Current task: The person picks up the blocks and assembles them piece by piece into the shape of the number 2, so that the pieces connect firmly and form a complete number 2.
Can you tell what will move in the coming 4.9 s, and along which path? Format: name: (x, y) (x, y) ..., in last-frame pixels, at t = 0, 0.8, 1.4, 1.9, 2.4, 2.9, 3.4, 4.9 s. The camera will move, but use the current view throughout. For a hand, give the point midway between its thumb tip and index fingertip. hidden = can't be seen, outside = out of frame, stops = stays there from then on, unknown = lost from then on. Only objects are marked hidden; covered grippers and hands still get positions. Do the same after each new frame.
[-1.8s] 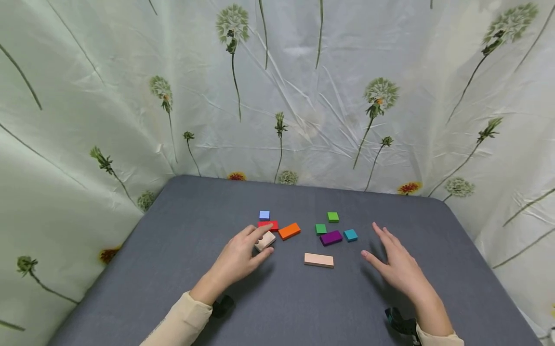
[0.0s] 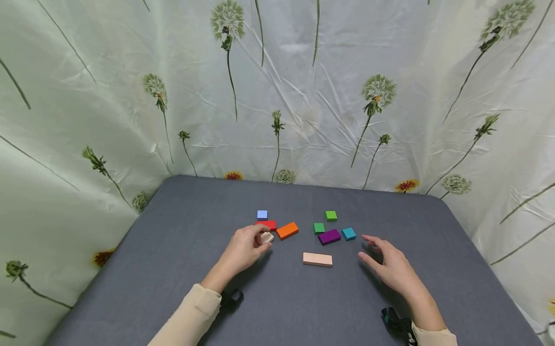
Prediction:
short pale wooden block: (265, 238) (263, 240) (263, 241) (263, 241) (263, 242) (264, 243) (267, 246) (285, 267)
left hand: (268, 241) (259, 244) (255, 249) (256, 250) (255, 251) (255, 251) (258, 254) (275, 272)
right hand: (358, 247) (337, 257) (333, 257) (330, 257) (328, 259) (328, 263) (329, 264) (329, 276)

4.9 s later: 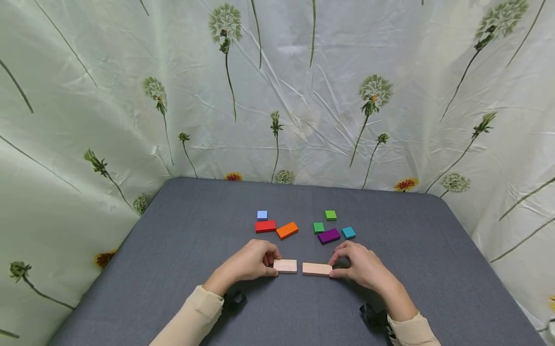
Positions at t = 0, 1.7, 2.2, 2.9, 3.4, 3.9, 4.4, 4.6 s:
right hand: (329, 275) (326, 285) (327, 286) (327, 285) (326, 285) (325, 285) (330, 267) (336, 255)

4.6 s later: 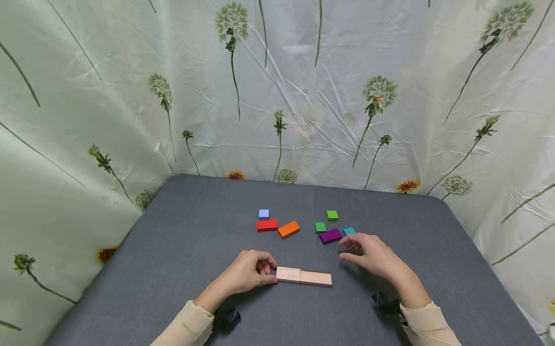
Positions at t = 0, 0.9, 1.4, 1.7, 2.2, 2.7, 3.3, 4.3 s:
purple rectangular block: (330, 235) (330, 235) (330, 236) (330, 236) (326, 239) (320, 242) (312, 245) (302, 248)
right hand: (337, 254) (338, 236) (337, 236) (336, 236) (334, 239) (327, 242) (319, 245) (308, 246)

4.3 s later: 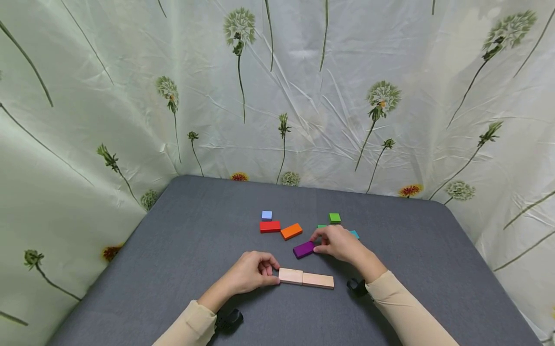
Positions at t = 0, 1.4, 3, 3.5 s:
purple rectangular block: (304, 250) (291, 253) (286, 257) (286, 257)
right hand: (311, 248) (298, 252) (293, 255) (292, 256)

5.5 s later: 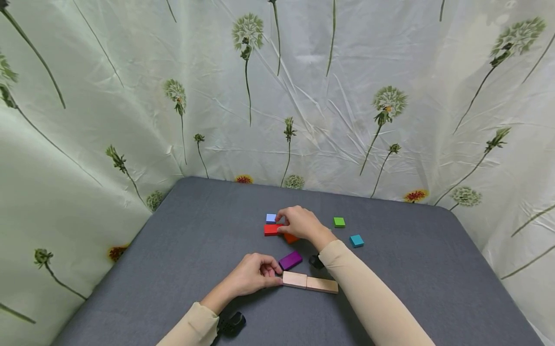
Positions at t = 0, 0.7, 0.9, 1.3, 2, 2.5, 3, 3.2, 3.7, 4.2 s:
red rectangular block: (273, 230) (273, 230) (274, 230) (281, 233) (298, 230) (307, 233) (311, 236) (311, 237) (311, 240) (310, 244)
orange rectangular block: (292, 238) (292, 238) (292, 238) (297, 241) (314, 239) (324, 240) hidden hidden hidden hidden
right hand: (273, 228) (272, 230) (273, 231) (281, 233) (298, 232) (307, 233) (311, 237) (311, 238) (312, 241) (311, 244)

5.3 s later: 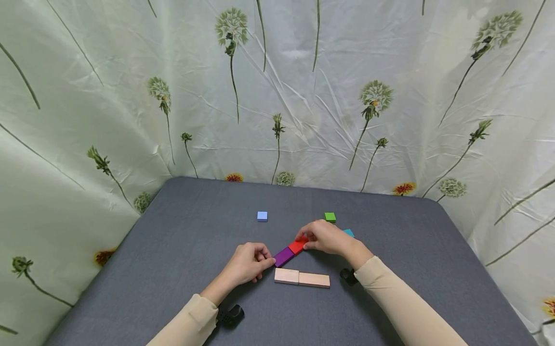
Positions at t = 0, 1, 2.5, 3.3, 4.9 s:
orange rectangular block: hidden hidden (320, 231) (321, 230) (304, 220)
dark green square block: hidden hidden hidden (330, 231) (313, 229)
right hand: (298, 246) (298, 246) (316, 231) (324, 234) (309, 231)

